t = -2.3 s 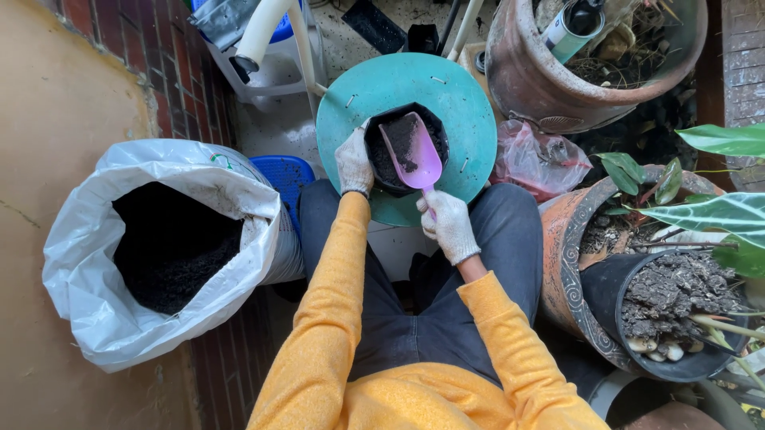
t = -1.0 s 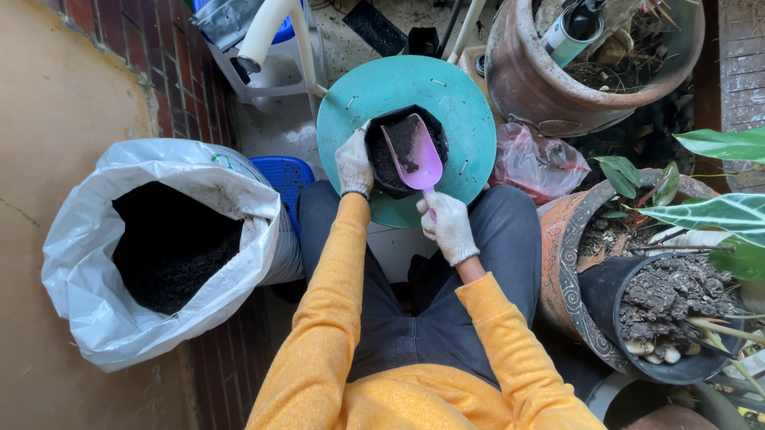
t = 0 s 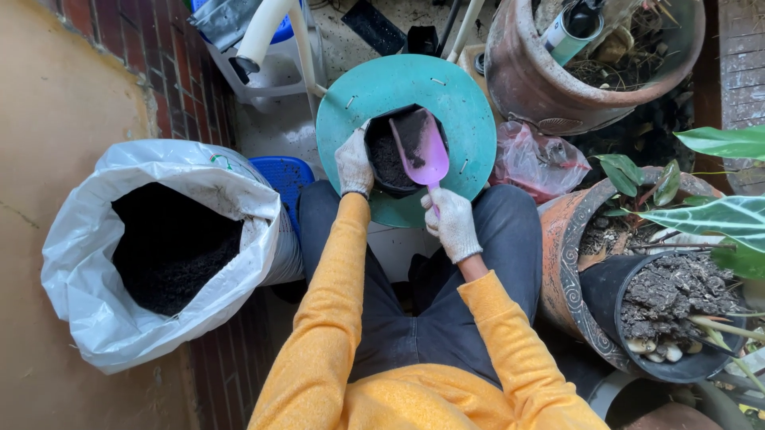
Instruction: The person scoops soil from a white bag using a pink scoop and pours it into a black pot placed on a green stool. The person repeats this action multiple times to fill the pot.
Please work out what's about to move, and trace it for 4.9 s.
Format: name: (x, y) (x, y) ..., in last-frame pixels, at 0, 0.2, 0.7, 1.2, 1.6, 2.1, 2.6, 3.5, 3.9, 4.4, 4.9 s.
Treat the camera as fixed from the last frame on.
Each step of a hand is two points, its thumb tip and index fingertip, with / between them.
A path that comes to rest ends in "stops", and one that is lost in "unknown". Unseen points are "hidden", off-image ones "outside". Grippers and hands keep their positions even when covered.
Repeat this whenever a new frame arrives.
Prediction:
pink plastic scoop: (422, 152) (419, 153) (407, 156) (410, 161) (420, 155) (422, 157) (420, 158) (404, 161) (412, 160) (422, 150) (421, 156)
left hand: (369, 137)/(369, 122) (369, 138)/(368, 123) (366, 135)/(366, 121) (365, 137)/(368, 125) (366, 136)/(369, 123) (367, 136)/(370, 124) (367, 133)/(370, 122) (364, 133)/(369, 122) (363, 133)/(370, 124) (365, 133)/(370, 122) (368, 113)/(385, 104)

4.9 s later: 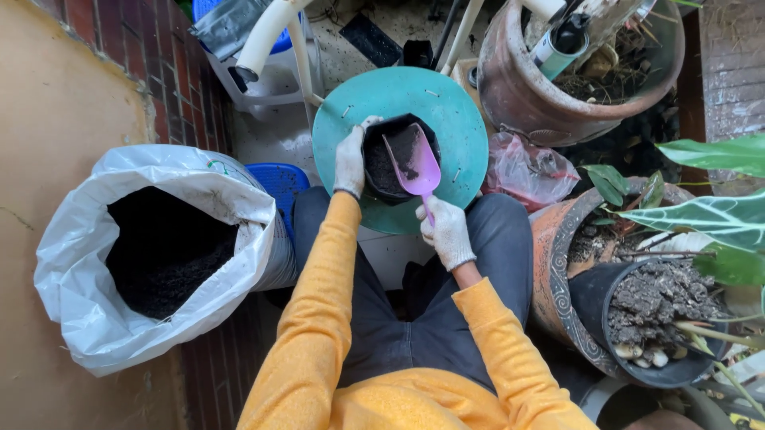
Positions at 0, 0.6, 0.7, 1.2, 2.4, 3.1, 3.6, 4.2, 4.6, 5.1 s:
pink plastic scoop: (415, 164) (415, 163) (415, 163) (415, 158) (398, 167) (409, 164) (415, 158) (414, 159) (412, 162) (404, 162)
left hand: (363, 122)/(380, 113) (390, 108)/(388, 105) (380, 111)/(378, 107) (354, 123)/(362, 115) (360, 130)/(363, 126) stops

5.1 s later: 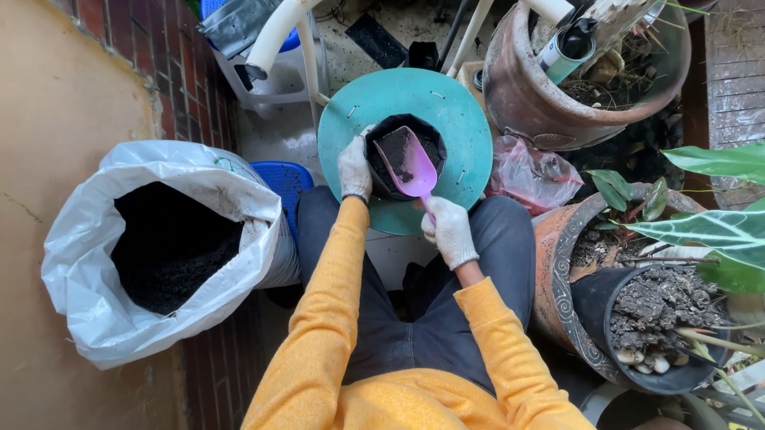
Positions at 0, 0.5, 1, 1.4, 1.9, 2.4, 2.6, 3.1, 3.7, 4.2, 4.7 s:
pink plastic scoop: (409, 166) (423, 157) (421, 153) (421, 154) (420, 163) (421, 165) (422, 161) (416, 157) stops
right hand: (429, 204)/(420, 213) (479, 184)/(470, 182) (475, 166)/(467, 169) stops

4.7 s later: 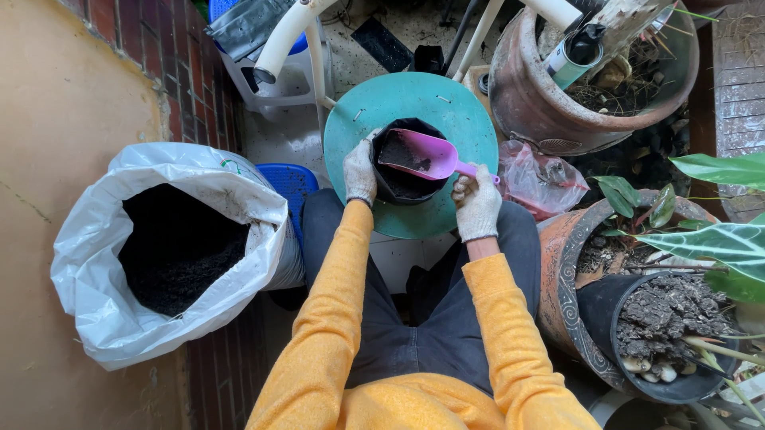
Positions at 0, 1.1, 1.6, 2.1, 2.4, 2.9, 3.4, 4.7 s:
left hand: (376, 135)/(380, 132) (373, 136)/(380, 133) (376, 136)/(381, 134) (375, 136)/(381, 134) (375, 136)/(379, 135) (375, 137)/(380, 135) (364, 144)/(374, 133) (360, 126)/(376, 122)

